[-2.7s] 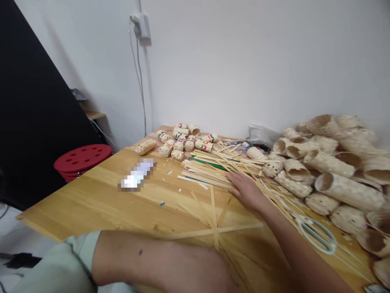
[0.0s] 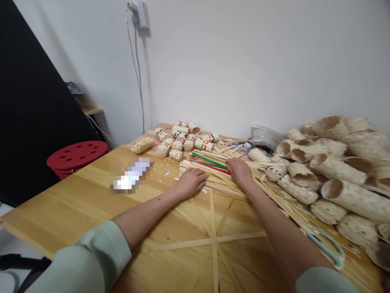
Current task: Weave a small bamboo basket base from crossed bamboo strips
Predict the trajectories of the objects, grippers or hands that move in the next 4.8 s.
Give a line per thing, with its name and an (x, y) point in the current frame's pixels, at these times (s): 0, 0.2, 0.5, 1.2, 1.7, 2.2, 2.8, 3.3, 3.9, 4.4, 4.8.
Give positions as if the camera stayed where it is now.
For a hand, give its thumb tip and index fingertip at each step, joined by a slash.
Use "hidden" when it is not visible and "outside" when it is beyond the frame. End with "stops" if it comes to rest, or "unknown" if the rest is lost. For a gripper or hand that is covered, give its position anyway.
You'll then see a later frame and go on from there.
purple bamboo strip: hidden hidden hidden hidden hidden (208, 163) (208, 163) (208, 163) (208, 163) (208, 163) (224, 171)
red bamboo strip: (216, 168) (216, 168) (214, 167) (215, 166) (216, 162) (225, 166) (226, 166) (244, 167) (300, 168) (256, 166) (269, 182)
teal bamboo strip: hidden hidden hidden (209, 161) (211, 159) (219, 163) (221, 165) (239, 167) (294, 171) (249, 170) (264, 180)
teal bamboo strip: hidden hidden hidden hidden hidden hidden hidden hidden (294, 172) (249, 171) (264, 181)
left hand: (206, 182)/(209, 177) (206, 182)/(210, 177) (206, 182)/(209, 177) (207, 180)/(210, 175) (206, 179)/(208, 176) (206, 178)/(207, 176) (206, 179)/(207, 177) (206, 179)/(208, 176) (205, 179)/(207, 176) (196, 165)/(198, 164) (204, 162)/(201, 158)
right hand: (229, 167)/(226, 165) (225, 171)/(223, 172) (222, 173)/(223, 169) (224, 166)/(225, 168) (223, 167)/(222, 167) (226, 166)/(223, 169) (227, 165)/(227, 170) (227, 164)/(230, 166) (273, 160)/(276, 164) (260, 172)/(257, 176) (278, 188)/(274, 202)

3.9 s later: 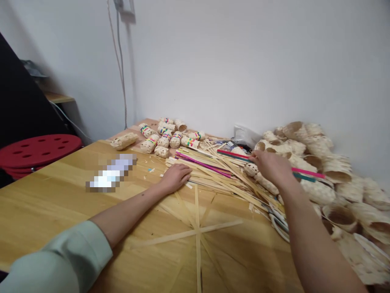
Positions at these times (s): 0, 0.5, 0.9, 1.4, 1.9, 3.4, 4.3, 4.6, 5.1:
purple bamboo strip: (204, 164) (204, 164) (208, 167) (205, 165) (203, 164) (209, 124) (207, 123) (204, 123) (198, 127)
red bamboo strip: (271, 164) (237, 162) (247, 176) (252, 185) (254, 189) (229, 171) (224, 179) (222, 182) (222, 177)
teal bamboo strip: (267, 166) (231, 166) (243, 175) (242, 186) (243, 188) (221, 164) (216, 169) (216, 171) (214, 169)
teal bamboo strip: (267, 167) (231, 167) (242, 175) (242, 185) (243, 186) (221, 163) (216, 168) stops
left hand: (190, 175)/(193, 172) (182, 162)/(184, 161) (190, 159)/(187, 155) (190, 160)/(190, 155) (185, 153)/(182, 156) (217, 156)/(210, 159) (216, 160)/(208, 165) (216, 160)/(208, 166) (213, 158)/(204, 165)
right hand: (251, 157)/(253, 161) (240, 167)/(237, 171) (254, 181)/(250, 193) (253, 200)/(252, 198) (258, 202)/(259, 209) (216, 162)/(221, 167) (210, 166)/(215, 173) stops

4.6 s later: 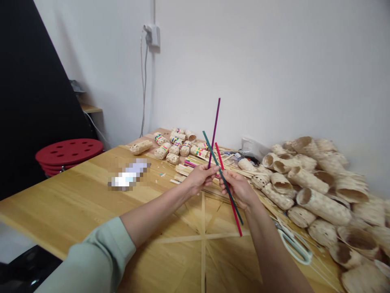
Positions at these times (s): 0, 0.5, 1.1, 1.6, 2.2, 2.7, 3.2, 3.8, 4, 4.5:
purple bamboo strip: (214, 134) (209, 138) (211, 135) (212, 141) (206, 139) (190, 126) (174, 135) (180, 127) (179, 124) (178, 122)
red bamboo strip: (229, 188) (229, 184) (228, 178) (228, 181) (238, 179) (248, 179) (235, 175) (216, 167) stops
teal bamboo strip: (223, 177) (219, 175) (216, 168) (217, 170) (225, 167) (230, 162) (221, 164) (206, 162) stops
teal bamboo strip: (223, 177) (221, 176) (216, 168) (214, 170) (209, 166) (202, 156) (201, 160) (208, 169) (209, 176) (209, 176)
left hand: (223, 168)/(216, 173) (220, 166)/(212, 173) (223, 168)/(212, 174) (219, 170)/(210, 174) (212, 165)/(204, 170) (201, 153)/(193, 157) (184, 148)/(182, 153) (189, 148)/(190, 148) (188, 146)/(189, 145) (187, 145)/(189, 145)
right hand: (221, 171)/(219, 178) (218, 173)/(220, 179) (217, 174)/(221, 179) (219, 177)/(222, 184) (230, 170)/(228, 174) (236, 166)/(232, 169) (225, 166)/(223, 171) (213, 166)/(213, 164) (208, 173)/(210, 170) (210, 172)/(212, 168)

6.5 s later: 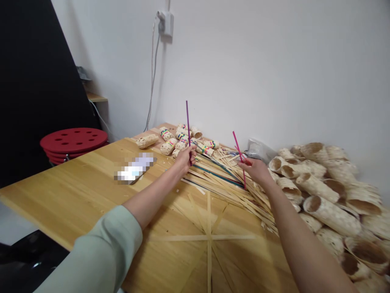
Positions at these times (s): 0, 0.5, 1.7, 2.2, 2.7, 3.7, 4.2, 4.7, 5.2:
purple bamboo strip: (188, 126) (238, 143) (198, 122) (200, 122) (201, 121) (243, 148) (246, 163) (288, 222) (268, 217)
red bamboo strip: (244, 171) (253, 160) (183, 136) (185, 136) (185, 136) (215, 162) (235, 185) (283, 230) (270, 229)
magenta bamboo strip: (239, 151) (241, 145) (183, 132) (185, 130) (184, 129) (217, 151) (239, 171) (271, 206) (253, 201)
yellow bamboo strip: hidden hidden hidden (215, 156) (216, 158) (220, 167) (221, 169) (258, 206) (254, 204)
left hand: (196, 147)/(196, 147) (227, 172)/(229, 170) (194, 146)/(199, 146) (197, 146)/(200, 146) (197, 146)/(201, 146) (226, 171)/(224, 180) (244, 201)/(237, 207) (236, 171)/(236, 173) (212, 181)/(210, 180)
right hand: (239, 163)/(240, 166) (235, 146)/(239, 154) (213, 177)/(214, 172) (217, 167)/(218, 163) unknown

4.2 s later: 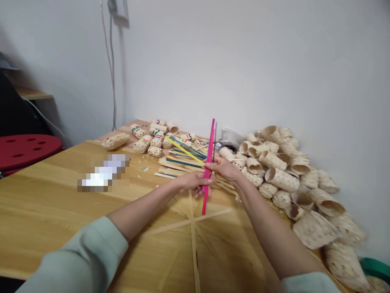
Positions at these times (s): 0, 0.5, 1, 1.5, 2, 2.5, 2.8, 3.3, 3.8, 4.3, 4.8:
purple bamboo strip: (214, 148) (251, 190) (238, 191) stops
red bamboo strip: (208, 169) (249, 198) (241, 200) stops
magenta bamboo strip: (210, 156) (239, 181) (227, 181) stops
yellow bamboo strip: (195, 158) (229, 184) (227, 183) (232, 189) stops
thin natural bamboo strip: hidden hidden hidden hidden hidden hidden hidden hidden (275, 201) (348, 179) (273, 220)
left hand: (217, 182)/(213, 189) (207, 157)/(209, 159) (189, 170)/(188, 170) (188, 169)/(187, 171) (184, 246)/(194, 235) (192, 266)/(197, 231) (193, 265)/(193, 235) (197, 255)/(187, 242) stops
right hand: (203, 165)/(203, 166) (241, 188)/(243, 185) (234, 182)/(234, 179) (210, 212)/(205, 209) (217, 244)/(209, 243) (221, 239)/(215, 235) (224, 217)/(218, 213) (288, 210)/(282, 210) (269, 207)/(270, 201) (378, 187)/(369, 188) (277, 226)/(275, 230)

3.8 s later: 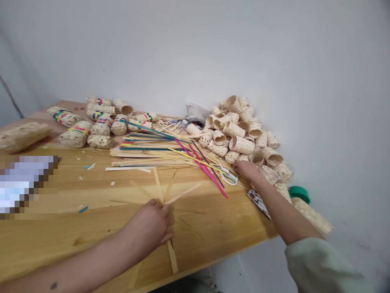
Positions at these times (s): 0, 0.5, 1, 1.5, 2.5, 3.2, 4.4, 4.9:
thin natural bamboo strip: (238, 165) (287, 135) (235, 183) (208, 186) (178, 176) (186, 167) (186, 195) (172, 190)
right hand: (233, 171)/(234, 166) (305, 136)/(299, 139) (238, 187)/(237, 190) (217, 187)/(216, 186) (177, 176)/(176, 177) (184, 166)/(185, 168) (172, 172)/(169, 173) (168, 192)/(169, 196)

